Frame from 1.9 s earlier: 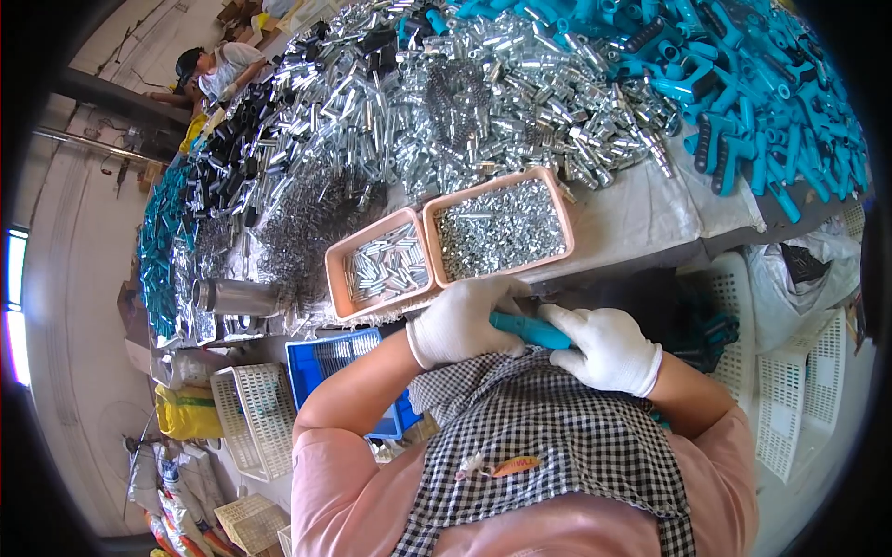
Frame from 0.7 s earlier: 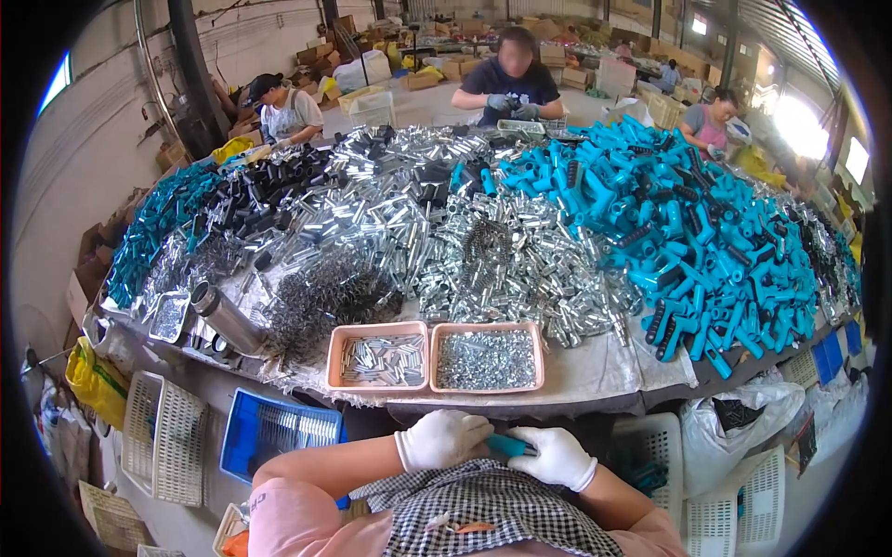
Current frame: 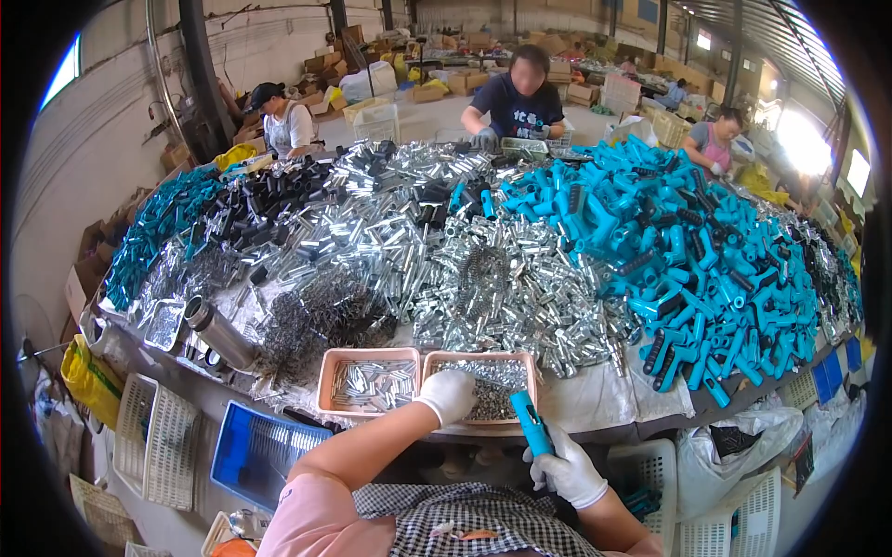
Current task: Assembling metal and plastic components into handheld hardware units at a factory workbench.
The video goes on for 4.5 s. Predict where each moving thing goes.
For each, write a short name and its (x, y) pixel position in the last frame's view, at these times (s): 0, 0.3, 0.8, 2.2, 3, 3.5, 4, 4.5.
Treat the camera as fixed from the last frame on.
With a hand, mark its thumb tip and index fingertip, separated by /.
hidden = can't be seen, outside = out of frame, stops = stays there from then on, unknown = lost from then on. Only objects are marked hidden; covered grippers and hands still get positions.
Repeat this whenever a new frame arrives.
teal plastic barrel with metal lever: (532, 425) (530, 423) (525, 430) (497, 469) (488, 446) (499, 356) (490, 362) (489, 359)
left hand: (478, 398)/(463, 392) (483, 401)/(466, 392) (477, 389)/(468, 386) (474, 468)/(477, 458) (466, 458)/(467, 437) (449, 223)/(419, 203) (447, 221)/(423, 222) (420, 279)/(405, 263)
right hand: (535, 463)/(539, 419) (534, 460)/(532, 422) (531, 463)/(526, 428) (501, 477)/(485, 452) (489, 472)/(485, 424) (517, 368)/(495, 365) (510, 371)/(484, 375) (516, 364)/(483, 370)

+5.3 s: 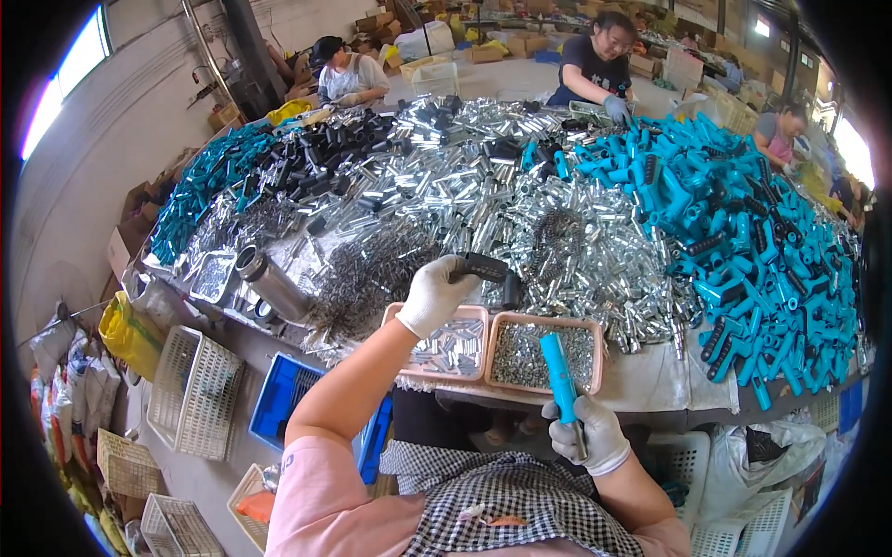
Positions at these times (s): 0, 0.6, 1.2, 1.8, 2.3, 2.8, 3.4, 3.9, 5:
teal plastic barrel with metal lever: (560, 377) (530, 426) (513, 447) (497, 451) (513, 431) (523, 441) (499, 436) (480, 440) hidden
black plastic grip sleeve: (484, 266) (501, 368) (519, 408) (506, 408) (531, 427) (538, 436) (521, 436) (517, 445) (512, 480)
teal pistol-shaped plastic housing: hidden hidden hidden hidden hidden hidden (696, 401) (596, 445) (577, 465)
left hand: (471, 281)/(470, 272) (486, 369)/(501, 343) (538, 413)/(533, 389) (516, 434)/(523, 424) (532, 449)/(527, 427) (547, 456)/(538, 439) (513, 443)/(515, 429) (494, 447)/(499, 436) (492, 497)/(501, 489)
right hand: (586, 398)/(555, 382) (560, 441)/(522, 426) (505, 459)/(484, 458) (600, 284)/(616, 275) (575, 427)/(574, 418) (691, 362)/(717, 336) (704, 404)/(692, 371) (591, 468)/(582, 433) (567, 485)/(544, 479)

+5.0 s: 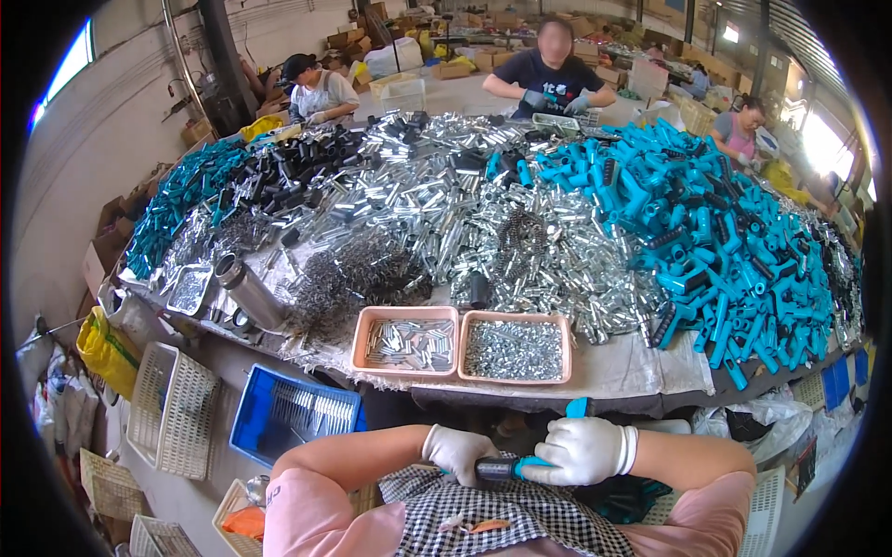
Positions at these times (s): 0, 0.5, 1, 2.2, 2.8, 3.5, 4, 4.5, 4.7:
black plastic grip sleeve: (495, 469) (495, 406) (476, 387) (499, 455) (475, 430) (443, 436) hidden hidden hidden
teal pistol-shaped plastic housing: (557, 450) (546, 432) (532, 377) (546, 445) (514, 439) (445, 451) hidden hidden hidden
silver metal hose fitting: hidden hidden hidden hidden hidden (594, 314) (548, 399) (521, 442) (521, 441)
left hand: (476, 489)/(485, 481) (471, 398)/(471, 393) (473, 411)/(469, 398) (486, 468)/(486, 453) (454, 421)/(466, 402) (468, 400)/(477, 410) (500, 433)/(512, 434) (520, 461)/(527, 440) (517, 459)/(521, 445)
right hand: (550, 469)/(525, 464) (538, 410)/(516, 416) (569, 408)/(559, 375) (554, 400)/(538, 366) (513, 454)/(507, 401) (580, 340)/(587, 326) (549, 406)/(549, 390) (515, 450)/(519, 436) (520, 455)/(512, 423)

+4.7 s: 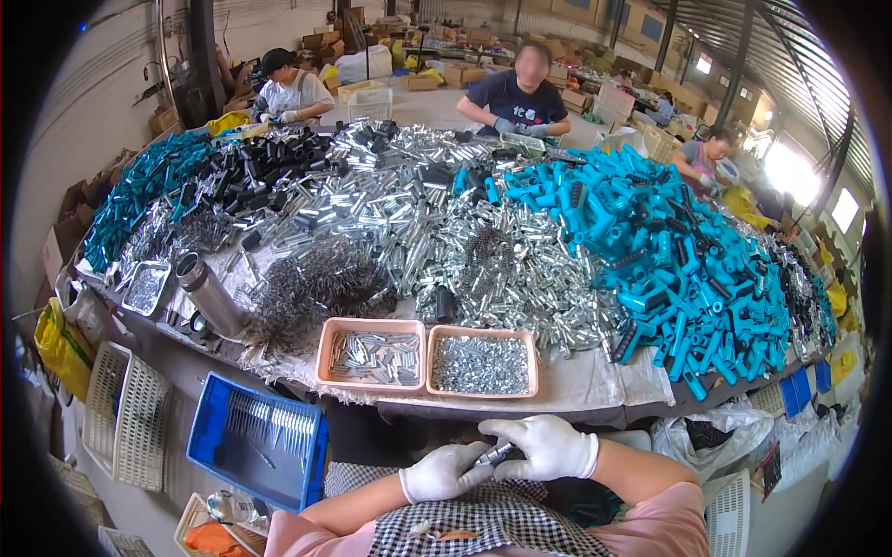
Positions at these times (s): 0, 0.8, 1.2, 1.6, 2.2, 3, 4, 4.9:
teal pistol-shaped plastic housing: hidden hidden hidden hidden hidden (342, 441) (352, 458) (335, 449)
left hand: (490, 472)/(492, 458) (493, 482)/(492, 469) (494, 485)/(498, 470) (494, 479)/(492, 468) (482, 476)/(474, 475) (477, 485)/(462, 467) (475, 479)/(462, 468) (467, 470)/(454, 459)
right hand: (494, 467)/(485, 437) (500, 475)/(493, 469) (495, 473)/(495, 462) (493, 458)/(497, 449) (504, 472)/(500, 463) (496, 474)/(511, 467) (507, 470)/(503, 449) (488, 472)/(499, 461)

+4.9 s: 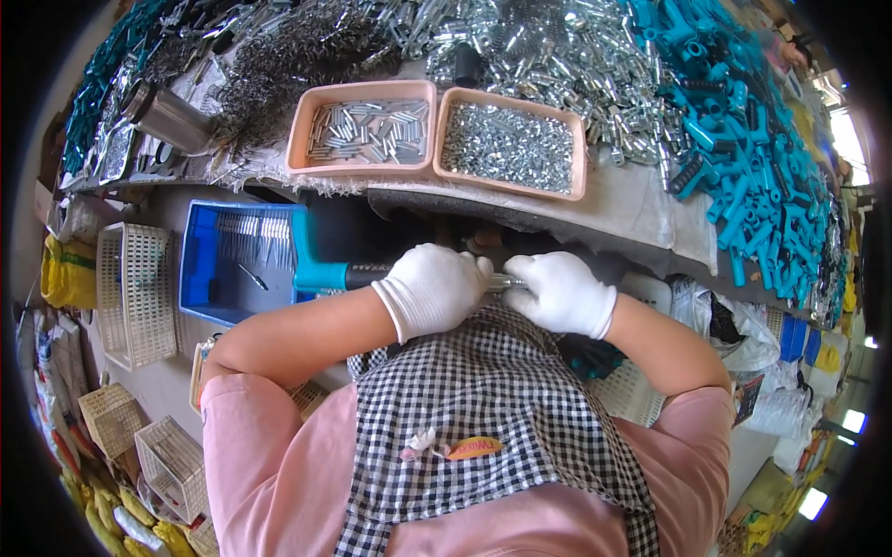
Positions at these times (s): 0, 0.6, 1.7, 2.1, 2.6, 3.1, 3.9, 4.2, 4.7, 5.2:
teal plastic barrel with metal lever: hidden hidden hidden hidden hidden hidden (443, 224) (491, 245) hidden hidden
black plastic grip sleeve: (368, 274) (368, 269) (378, 274) hidden hidden hidden (488, 241) (510, 251) hidden hidden
teal pistol-shaped plastic housing: (309, 265) (308, 243) (321, 254) (358, 283) (416, 325) (415, 320) (553, 267) (530, 273) (499, 287) hidden
silver metal hose fitting: (510, 281) (513, 300) (531, 298) (525, 305) (512, 306) (509, 304) hidden hidden hidden hidden
left hand: (479, 293)/(464, 276) (478, 315)/(460, 287) (490, 314)/(473, 290) (498, 332)/(481, 310) (504, 329)/(477, 331) (496, 322)/(473, 315) (404, 193)/(428, 196) (513, 245)/(529, 255) (494, 250)/(507, 255) (482, 270)/(480, 269)
right hand: (506, 300)/(521, 286) (498, 277)/(511, 323) (521, 286)/(526, 321) (516, 319)/(527, 302) (515, 328)/(525, 307) (508, 326)/(528, 296) (542, 304)/(526, 235) (523, 267)/(518, 272) (492, 255)/(488, 260) (462, 216)/(457, 219)

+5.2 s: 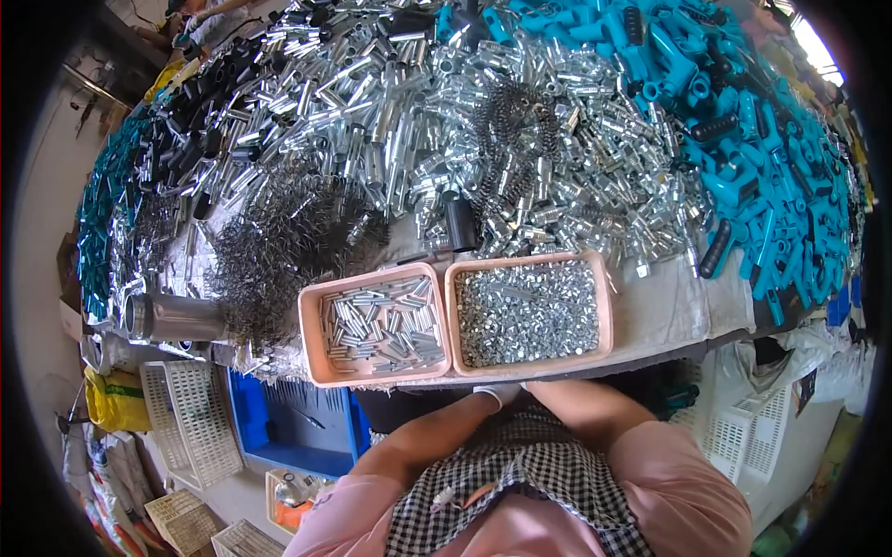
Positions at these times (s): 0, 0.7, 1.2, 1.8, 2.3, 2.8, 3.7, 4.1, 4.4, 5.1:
teal plastic barrel with metal lever: hidden hidden (499, 403) (641, 424) hidden hidden hidden hidden hidden hidden
black plastic grip sleeve: hidden hidden (531, 414) (637, 439) hidden hidden hidden hidden hidden hidden
teal pistol-shaped plastic housing: hidden hidden (570, 427) (627, 472) hidden hidden hidden hidden hidden hidden
silver metal tube: hidden hidden hidden hidden hidden hidden hidden hidden (382, 132) (544, 393)
left hand: (523, 376)/(521, 371) (525, 374)/(520, 372) (465, 355)/(469, 367) (565, 344)/(584, 318) (549, 322)/(556, 304) (541, 326)/(551, 313) (579, 341)/(579, 320) (413, 151)/(370, 143) (405, 153)/(379, 139) (536, 395)/(520, 367)
right hand: (492, 333)/(488, 334) (484, 358)/(484, 354) (572, 442)/(539, 431) (623, 449)/(632, 438) (628, 404)/(628, 401) (575, 378)/(578, 374) (672, 411)/(625, 354) (535, 404)/(516, 370) (545, 388)/(528, 365) (562, 387)/(544, 367)

